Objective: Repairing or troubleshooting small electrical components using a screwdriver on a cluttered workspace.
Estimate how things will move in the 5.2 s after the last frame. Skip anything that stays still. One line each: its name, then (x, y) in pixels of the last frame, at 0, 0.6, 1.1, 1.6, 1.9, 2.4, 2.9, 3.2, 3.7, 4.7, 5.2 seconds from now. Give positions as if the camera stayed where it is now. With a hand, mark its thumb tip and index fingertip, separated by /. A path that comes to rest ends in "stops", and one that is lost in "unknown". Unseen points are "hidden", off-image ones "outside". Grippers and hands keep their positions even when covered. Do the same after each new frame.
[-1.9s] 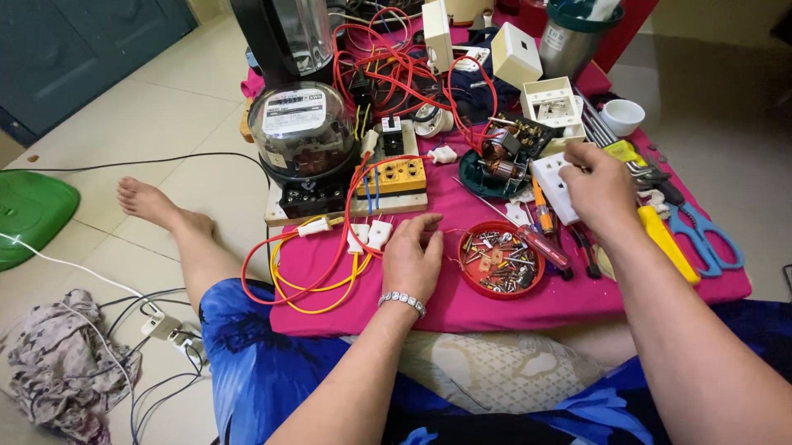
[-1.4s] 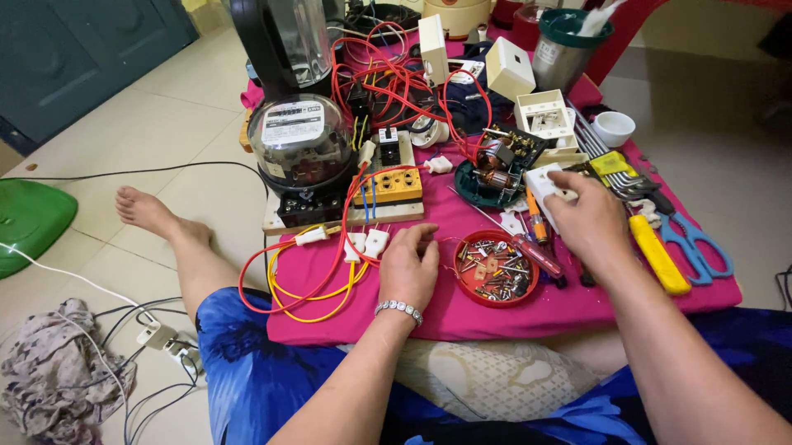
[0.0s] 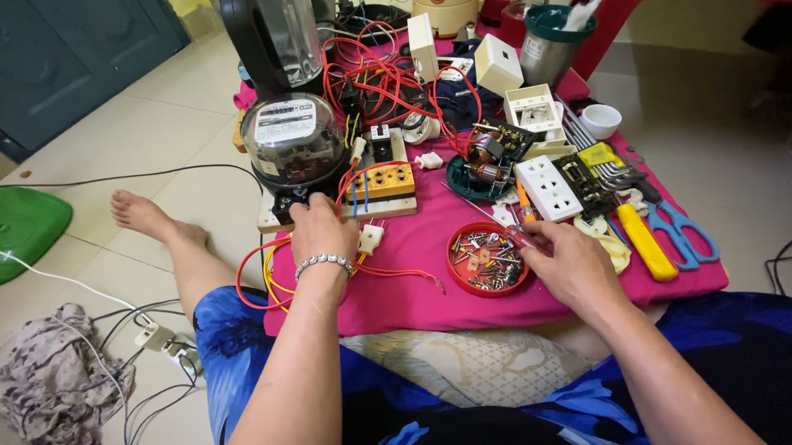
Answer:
long screwdriver with red handle: (499, 224) (503, 207) (477, 192) (519, 134) (577, 149) (556, 161) (523, 186) (512, 211) (519, 273) (515, 286) (507, 287)
white two-pin plug with red wire: (429, 161) (420, 174) (439, 195) (532, 154) (535, 172) (517, 194) (505, 205) (454, 199) (437, 210) (442, 210) (444, 210)
left hand: (348, 221)/(337, 214) (346, 179)/(348, 171) (389, 234)/(392, 217) (380, 278)/(383, 264) (380, 259)/(380, 246) (428, 251)/(424, 218) (484, 224)/(490, 204) (444, 215)/(444, 207) (423, 224)/(430, 210) (442, 233)/(440, 208) (438, 221)/(436, 212)
right hand: (526, 253)/(525, 231) (516, 238)/(521, 242) (467, 206)/(462, 219) (470, 205)/(495, 200) (511, 188)/(531, 185) (490, 211)/(512, 214) (489, 202)/(491, 217) (526, 236)/(515, 250) (541, 297)/(530, 286) (553, 296)/(525, 288) (538, 299)/(518, 313)

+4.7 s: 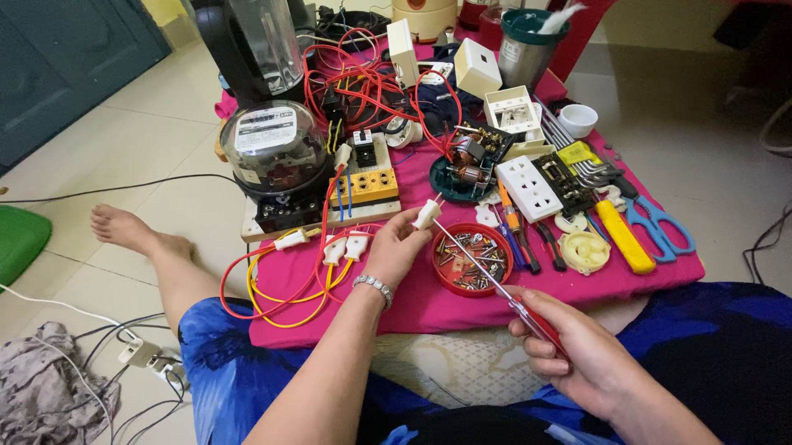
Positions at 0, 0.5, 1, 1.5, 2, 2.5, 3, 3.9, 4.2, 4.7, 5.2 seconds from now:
long screwdriver with red handle: (497, 287) (489, 287) (490, 287) (491, 284) (493, 277) (502, 279) (504, 281) (508, 276) stops
left hand: (426, 237)/(423, 212) (422, 225)/(420, 216) (423, 226)/(420, 218) (424, 227)/(418, 218) (424, 227)/(420, 219) (423, 224)/(420, 217) stops
right hand: (534, 294)/(508, 287) (519, 298)/(501, 313) (511, 297)/(486, 285) (510, 294)/(489, 284) (506, 306)/(499, 279) (525, 293)/(513, 280) (528, 295)/(508, 285) (523, 299)/(516, 281) (536, 284)/(523, 280) (532, 294)/(522, 283) (529, 297)/(529, 283)

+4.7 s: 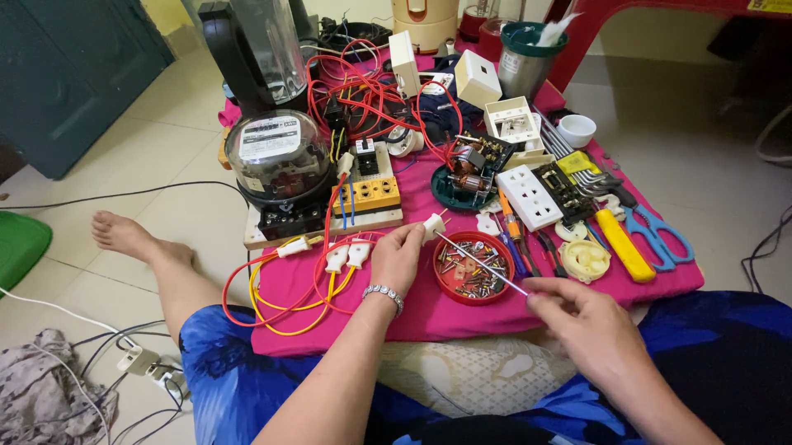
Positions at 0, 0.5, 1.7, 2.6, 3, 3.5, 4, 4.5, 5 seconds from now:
long screwdriver with red handle: (511, 283) (511, 281) (511, 278) (512, 278) (511, 279) (509, 279) (509, 283) (526, 270) (520, 255)
white two-pin plug with red wire: (432, 226) (433, 226) (430, 225) (429, 226) (430, 226) (431, 226) (430, 229) (435, 226) (475, 234)
left hand: (418, 230)/(419, 230) (421, 230)/(421, 232) (425, 236)/(422, 230) (426, 236)/(420, 230) (427, 236)/(422, 231) (427, 236)/(422, 232) (428, 243)/(422, 233) (430, 232)/(429, 235) (465, 238)/(470, 245)
right hand: (535, 304)/(525, 293) (532, 307)/(532, 292) (538, 300)/(529, 286) (538, 300)/(528, 286) (534, 310)/(526, 282) (531, 306)/(528, 289) (534, 308)/(530, 290) (554, 296)/(540, 284) (548, 290)/(536, 277)

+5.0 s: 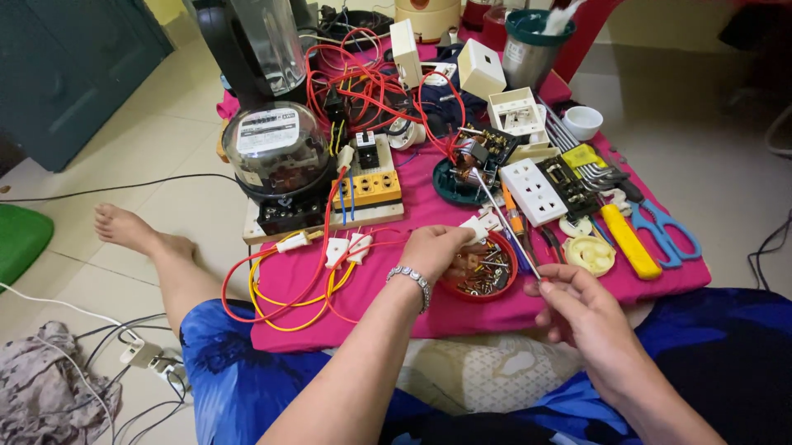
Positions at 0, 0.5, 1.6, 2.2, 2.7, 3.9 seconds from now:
long screwdriver with red handle: (522, 251) (527, 267) (504, 283) (506, 282) (519, 281) (518, 280)
white two-pin plug with red wire: (476, 229) (453, 224) (431, 216) stops
left hand: (466, 233)/(471, 240) (451, 230)/(457, 235) (428, 229)/(424, 220) (433, 231)/(430, 218) stops
right hand: (550, 287)/(538, 273) (541, 300)/(534, 282) (527, 303)/(512, 291) (534, 298)/(516, 292) (534, 306)/(525, 284) (538, 300)/(528, 290)

